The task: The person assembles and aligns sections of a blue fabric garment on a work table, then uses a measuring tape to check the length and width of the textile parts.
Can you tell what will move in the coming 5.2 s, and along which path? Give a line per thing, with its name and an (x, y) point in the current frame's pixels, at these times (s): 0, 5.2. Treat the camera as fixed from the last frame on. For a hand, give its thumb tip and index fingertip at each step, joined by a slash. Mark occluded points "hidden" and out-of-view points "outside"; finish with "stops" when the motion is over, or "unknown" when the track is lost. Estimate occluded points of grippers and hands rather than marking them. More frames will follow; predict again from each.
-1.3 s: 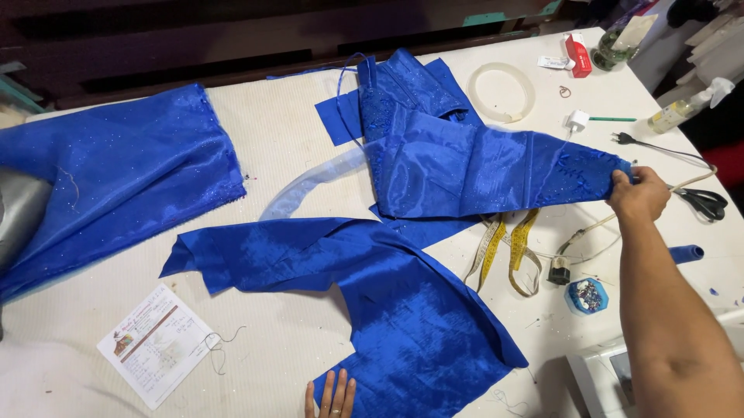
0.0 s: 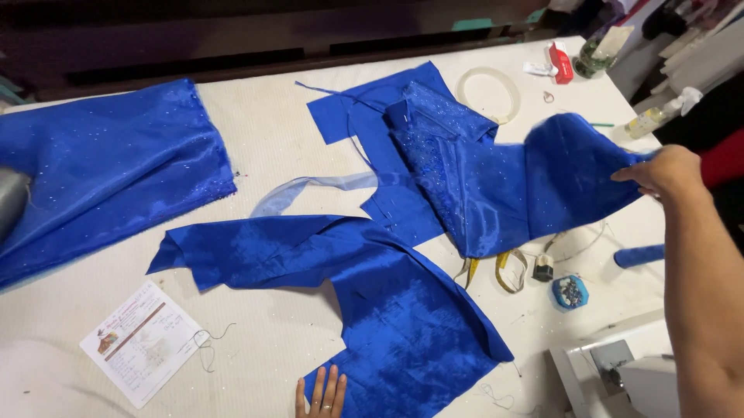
blue sparkly bodice with lace panels: (511, 186) (404, 177)
left hand: (344, 396)/(344, 373) (373, 379)/(377, 365)
right hand: (606, 175)/(646, 172) (415, 255)/(396, 240)

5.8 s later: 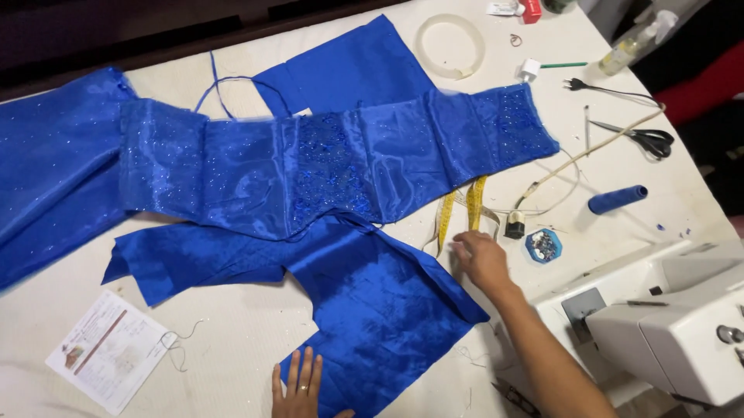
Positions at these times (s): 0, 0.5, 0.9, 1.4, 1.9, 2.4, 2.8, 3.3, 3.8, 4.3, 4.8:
yellow and white measuring tape: (467, 211) (480, 234) (482, 230) (478, 228) (490, 230) (496, 232) (494, 229) (320, 178) (319, 235) (317, 234) (330, 234)
left hand: (356, 411)/(318, 355) (218, 284)/(222, 276) (207, 219)/(202, 226) (203, 210)/(196, 220) (198, 214)/(188, 221) (205, 212)/(200, 219) (208, 214)/(204, 220) (206, 216)/(207, 220) (187, 211)/(199, 220) (189, 211)/(199, 223) (215, 216)/(209, 227)
right hand: (455, 246)/(454, 242) (496, 268)/(500, 260) (484, 213)/(483, 210) (506, 225)/(504, 224) (506, 249)/(508, 240) (506, 230)/(508, 225) (534, 215)/(529, 210) (330, 108)/(328, 96) (222, 218)/(222, 213) (224, 226)/(227, 216) (221, 225)/(224, 219)

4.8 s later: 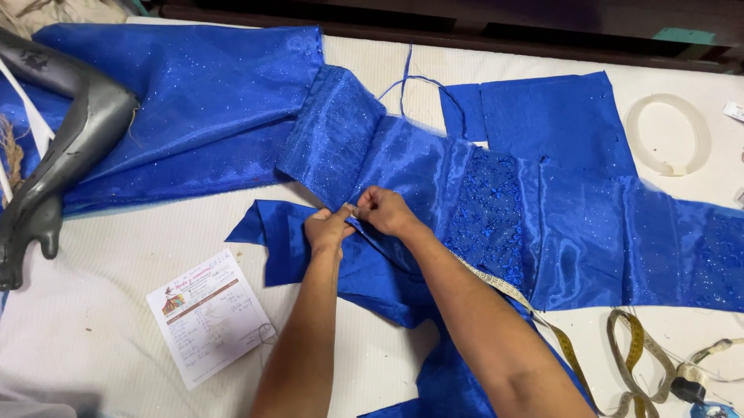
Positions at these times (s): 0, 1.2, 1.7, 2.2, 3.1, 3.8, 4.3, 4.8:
blue sparkly bodice with lace panels: (491, 216) (489, 215) (492, 208) (494, 209) (500, 215) (507, 214) (495, 213) (489, 214)
yellow and white measuring tape: (509, 290) (509, 291) (546, 326) (540, 327) (535, 327) (519, 313) (507, 303) (501, 298)
left hand: (354, 204)/(338, 209) (346, 204)/(342, 214) (355, 196)/(353, 208) (352, 202)/(347, 216) (366, 197)/(362, 199) (363, 196)/(357, 202) (361, 201)/(341, 216) (404, 257)/(408, 250)
right hand: (356, 214)/(359, 209) (386, 225)/(391, 224) (398, 229)/(399, 226) (398, 230)/(397, 228) (404, 239)/(408, 235) stops

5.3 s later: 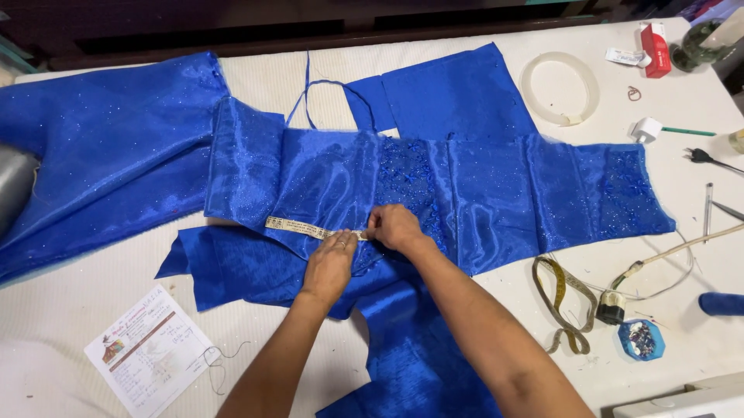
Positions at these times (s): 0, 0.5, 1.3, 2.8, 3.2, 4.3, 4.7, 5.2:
yellow and white measuring tape: (355, 235) (375, 237) (399, 235) (418, 240) (402, 238) (436, 234) (441, 233) (443, 233)
left hand: (346, 252)/(355, 236) (352, 253)/(351, 246) (347, 256)/(344, 250) (400, 230)/(400, 236) (418, 254)/(429, 248) (432, 261)/(436, 235) stops
right hand: (367, 234)/(371, 232) (385, 233)/(386, 229) (423, 232)/(430, 231) (427, 239)/(429, 238) (437, 237)/(429, 234) (529, 236)/(534, 248) (538, 235)/(544, 243) (515, 233)/(527, 241)

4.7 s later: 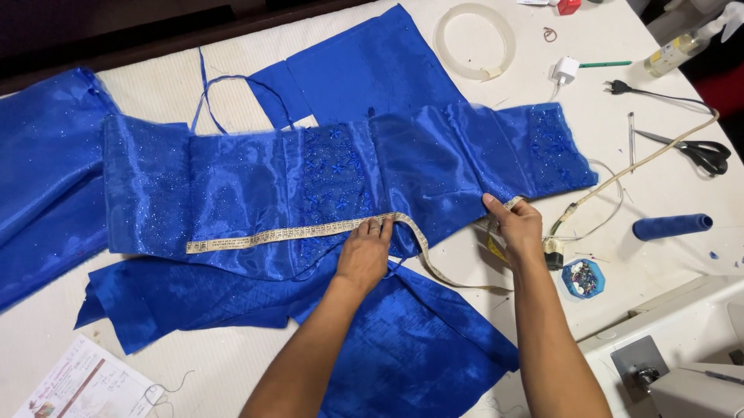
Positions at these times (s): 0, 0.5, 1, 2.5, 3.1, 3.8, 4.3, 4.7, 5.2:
blue sparkly bodice with lace panels: (337, 189) (334, 189) (335, 188) (330, 198) (328, 197) (320, 194) (316, 194) (319, 196) (326, 194)
yellow and white measuring tape: (389, 217) (391, 217) (373, 219) (375, 231) (366, 232) (358, 231) (351, 232) (355, 234) (358, 233)
left hand: (387, 245)/(388, 219) (389, 242)/(389, 219) (391, 241)/(393, 230) (410, 238)/(408, 230) (419, 236)/(410, 230) (422, 234)/(409, 224) (421, 232)/(420, 216) (417, 234)/(416, 213) (420, 234)/(412, 220)
right hand: (484, 200)/(492, 207) (457, 205)/(471, 211) (473, 187)/(484, 193) (469, 219)/(481, 233) (469, 209)/(480, 237) (433, 230)/(456, 226) (436, 218)/(462, 221) (452, 241)/(443, 239) (424, 222)/(447, 216)

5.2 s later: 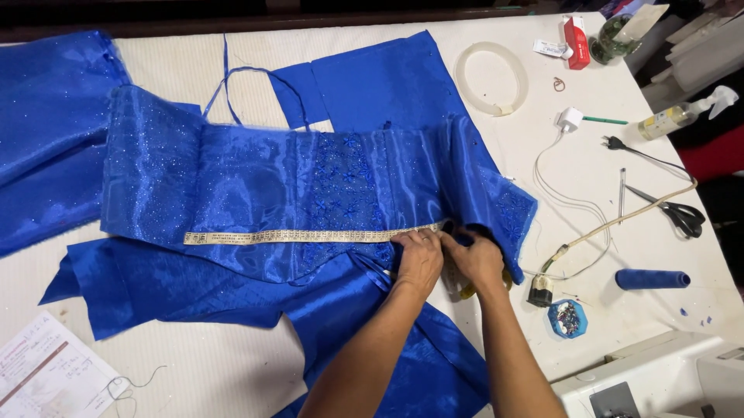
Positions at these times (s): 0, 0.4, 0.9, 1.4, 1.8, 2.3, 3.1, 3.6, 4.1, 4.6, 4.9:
left hand: (434, 245)/(427, 232) (428, 247)/(421, 235) (427, 252)/(421, 244) (435, 255)/(430, 244) (433, 252)/(429, 241) (429, 240)/(434, 235) (444, 251)/(443, 233) (451, 246)/(442, 239) (461, 245)/(444, 244) (445, 248)/(438, 238) (441, 252)/(433, 241)
right hand: (439, 234)/(458, 233) (476, 219)/(475, 211) (491, 211)/(481, 204) (499, 214)/(491, 213) (486, 218)/(487, 215) (496, 203)/(496, 213) (496, 210)/(498, 215) (478, 227)/(493, 217) (468, 237)/(479, 228) (497, 227)/(487, 215) (480, 232)/(470, 212)

